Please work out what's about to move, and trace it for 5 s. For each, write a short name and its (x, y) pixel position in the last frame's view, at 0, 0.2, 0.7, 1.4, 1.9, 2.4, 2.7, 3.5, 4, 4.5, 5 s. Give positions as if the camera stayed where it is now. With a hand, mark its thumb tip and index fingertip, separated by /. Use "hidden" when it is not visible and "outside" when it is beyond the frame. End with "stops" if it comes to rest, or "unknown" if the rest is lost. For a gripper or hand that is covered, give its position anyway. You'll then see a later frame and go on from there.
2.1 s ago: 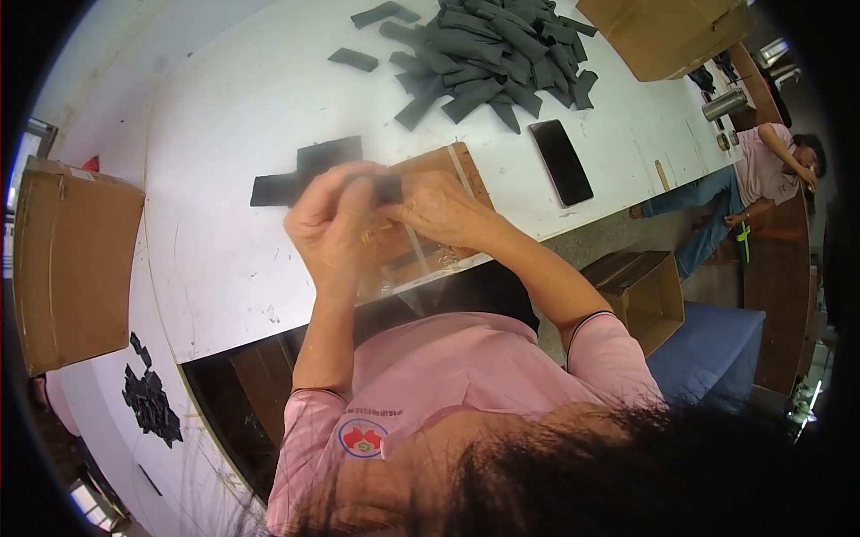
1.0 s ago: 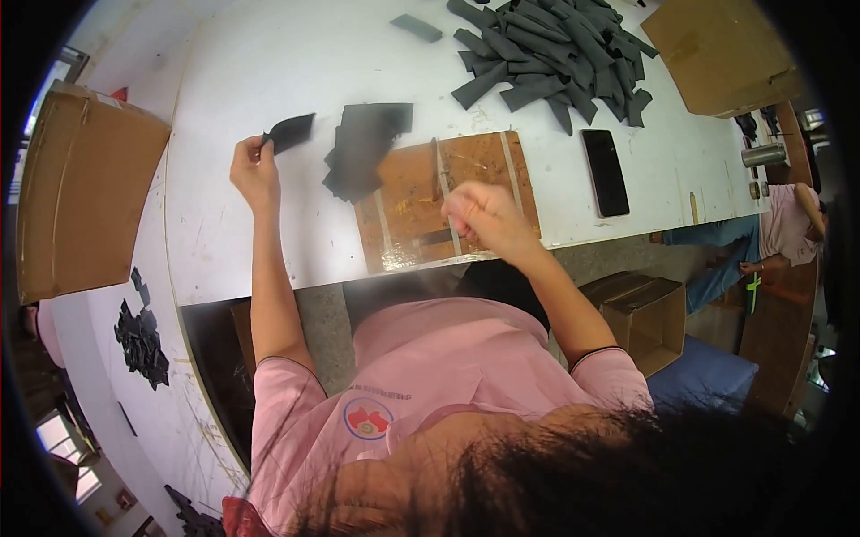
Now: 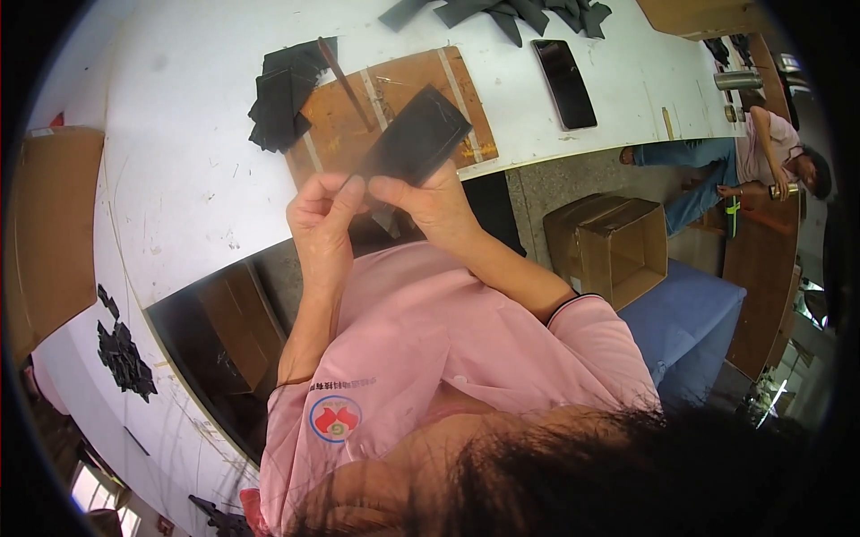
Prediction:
dark grey fabric sleeve: (410, 142) (420, 142) (427, 145) (359, 149) (365, 162) (373, 147) (374, 205) (365, 185) (339, 139) (332, 68) (334, 75)
left hand: (354, 184)/(355, 184) (347, 181)/(358, 177) (365, 194)/(364, 175) (341, 185)/(337, 181) (352, 184)/(346, 174) (348, 181)/(343, 163) (357, 208)/(355, 168) (372, 194)/(351, 155) (320, 124)/(318, 110) (310, 67)/(328, 43) (321, 84)/(311, 54)
right hand: (373, 185)/(372, 167) (386, 167)/(387, 168) (394, 155)/(392, 158) (436, 152)/(439, 150) (384, 184)/(383, 176) (378, 172)/(383, 186) (379, 189)/(387, 202) (377, 164)/(377, 173) (347, 105)/(360, 104) (347, 51)/(349, 74) (348, 62)/(354, 78)

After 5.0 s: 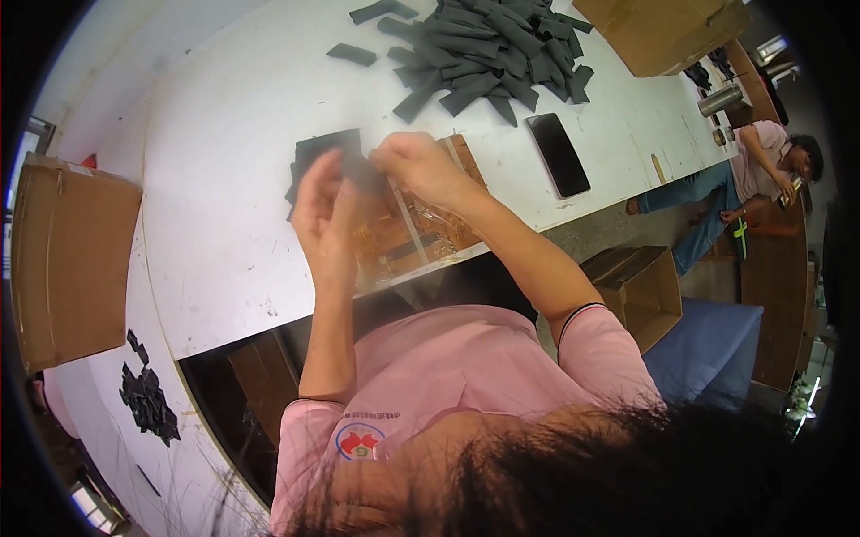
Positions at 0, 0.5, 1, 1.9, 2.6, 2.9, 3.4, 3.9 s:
left hand: (352, 181)/(341, 154) (348, 194)/(343, 175) (397, 176)/(394, 165) (340, 170)/(342, 155) (345, 172)/(341, 164) (344, 173)/(338, 170) (312, 205)/(306, 188) (308, 224)/(305, 212)
right hand: (370, 159)/(376, 172) (371, 203)/(390, 191) (373, 198)/(391, 188) (375, 197)/(385, 183) (374, 205)/(386, 186) (374, 203)/(387, 193) (416, 48)/(392, 81) (414, 198)/(407, 227)

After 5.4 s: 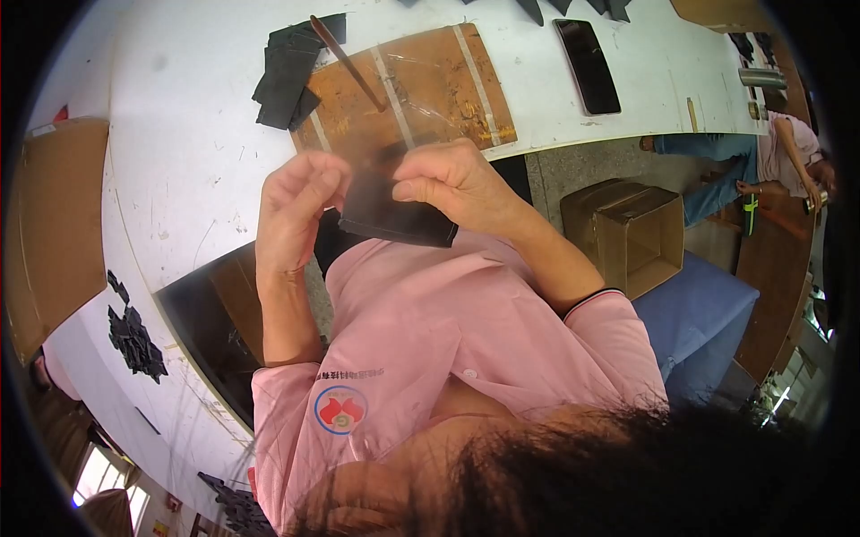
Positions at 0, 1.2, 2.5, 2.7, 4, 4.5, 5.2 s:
dark grey fabric sleeve: (396, 208) (365, 147) (358, 141) (371, 143) (305, 7) (358, 55) (341, 65)
left hand: (337, 173)/(344, 169) (362, 169)/(357, 166) (353, 142)/(352, 123) (351, 139)/(347, 126) (283, 21)/(265, 27) (338, 70)/(330, 38) (327, 72)/(327, 46)
right hand: (400, 197)/(403, 191) (386, 170)/(389, 161) (380, 133)/(381, 136) (383, 125)/(397, 124) outside/(345, 35) (350, 32)/(359, 59) (360, 56)/(366, 79)

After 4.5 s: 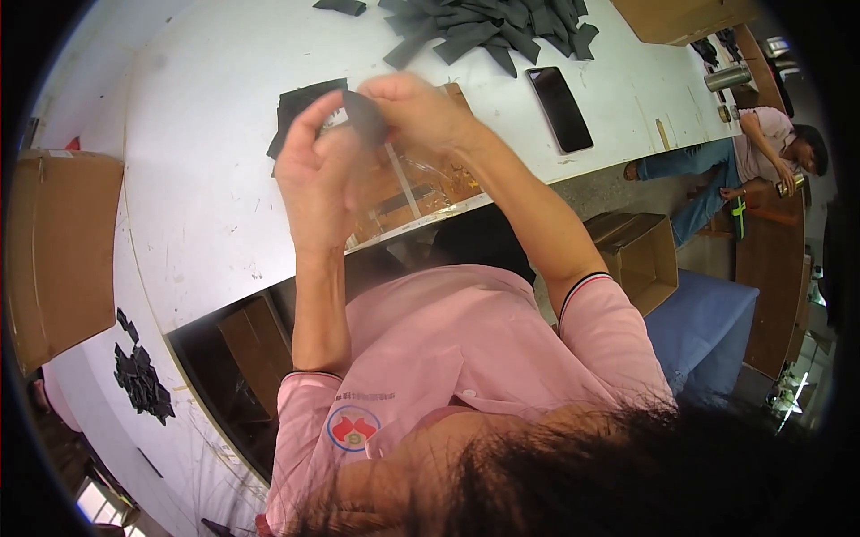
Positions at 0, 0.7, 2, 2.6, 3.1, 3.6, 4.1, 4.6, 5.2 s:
dark grey fabric sleeve: (363, 118) (348, 127) (366, 119) (341, 124) hidden hidden hidden hidden hidden
dark grey fabric sleeve: (312, 94) (312, 94) (312, 94) (312, 94) (312, 94) (256, 73) (388, 193) (429, 221) (402, 196)
left hand: (348, 131)/(340, 103) (338, 132)/(335, 110) (356, 110)/(355, 86) (294, 121)/(300, 113) (289, 92)/(278, 79) (251, 93)/(248, 94) (382, 221)/(380, 216) (398, 195)/(403, 195) (402, 202)/(397, 198)
right hand: (356, 98)/(363, 121) (363, 118)/(368, 138) (373, 145)/(382, 138) (371, 146)/(388, 141) (445, 57)/(430, 74) (439, 176)/(434, 185) (403, 182)/(399, 184) (439, 210)/(440, 202) (408, 200)/(412, 193)

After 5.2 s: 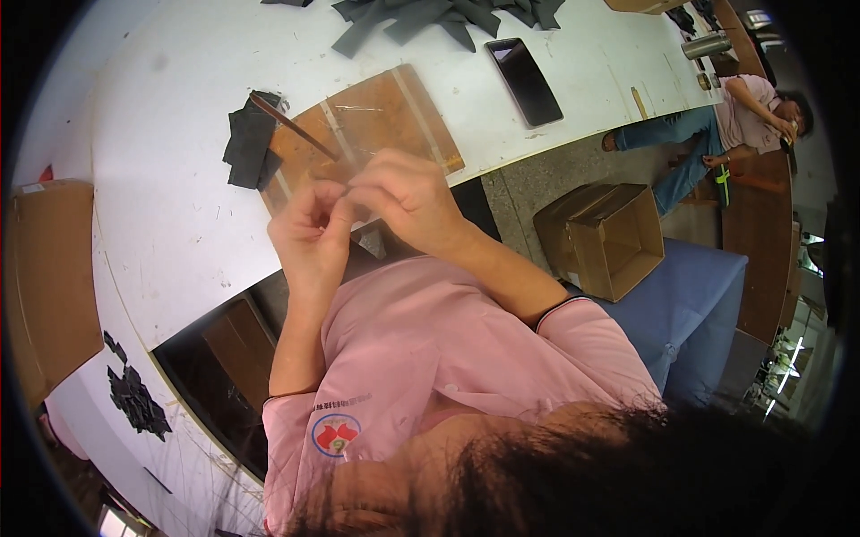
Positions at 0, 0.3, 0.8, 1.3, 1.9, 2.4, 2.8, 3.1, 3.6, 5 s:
dark grey fabric sleeve: (352, 192) (302, 159) (327, 169) (337, 199) (245, 144) (255, 120) (299, 123) (286, 131) (258, 123) (268, 122)
left hand: (353, 198)/(347, 194) (322, 198)/(312, 185) (319, 200)/(305, 176) (346, 205)/(324, 178) (235, 151)/(234, 122) (225, 131)/(260, 81) (262, 133)/(280, 103) (275, 138)/(274, 116) (244, 146)/(242, 140) (257, 118)/(271, 97)
right hand: (357, 197)/(361, 188) (358, 188)/(357, 180) (344, 190)/(344, 199) (347, 172)/(350, 184) (262, 105)/(273, 111) (285, 88)/(289, 111) (292, 96)/(303, 118) (302, 118)/(312, 139) (295, 148)/(317, 128) (298, 148)/(324, 136)

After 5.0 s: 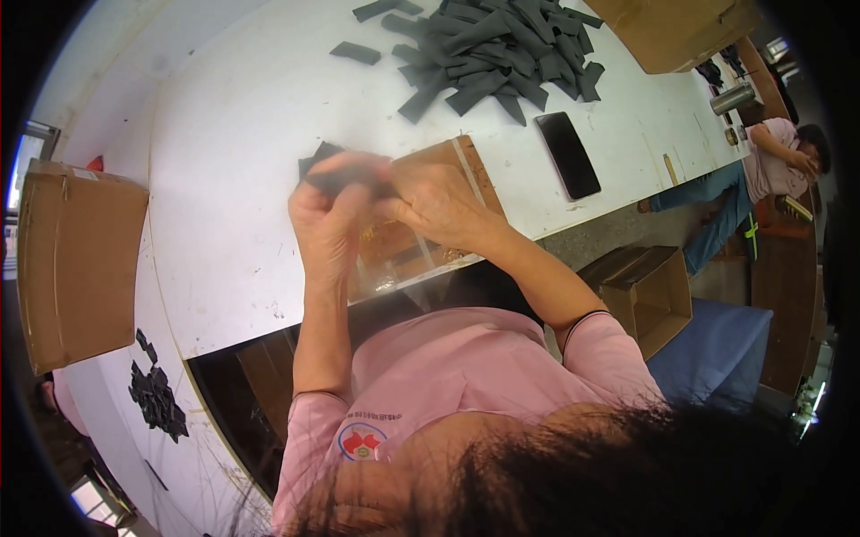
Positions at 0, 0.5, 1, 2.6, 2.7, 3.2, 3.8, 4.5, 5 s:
dark grey fabric sleeve: (348, 179) (356, 163) (492, 86) hidden hidden hidden hidden hidden hidden
dark grey fabric sleeve: hidden hidden hidden (448, 240) (449, 239) (453, 235) (443, 238) (455, 216) (457, 218)
left hand: (351, 182)/(359, 161) (345, 174)/(349, 158) (332, 189)/(321, 179) (407, 277)/(407, 255) (410, 278)/(409, 257) (416, 272)/(416, 261) (412, 279)/(406, 275) (407, 244)/(407, 240) (417, 244)/(417, 242)
right hand: (375, 207)/(395, 198) (371, 197)/(393, 197) (432, 177)/(426, 187) (433, 245)/(428, 252) (434, 243)/(428, 249) (439, 236)/(432, 248) (437, 244)/(428, 244) (449, 229)/(437, 234) (438, 239)/(433, 236)

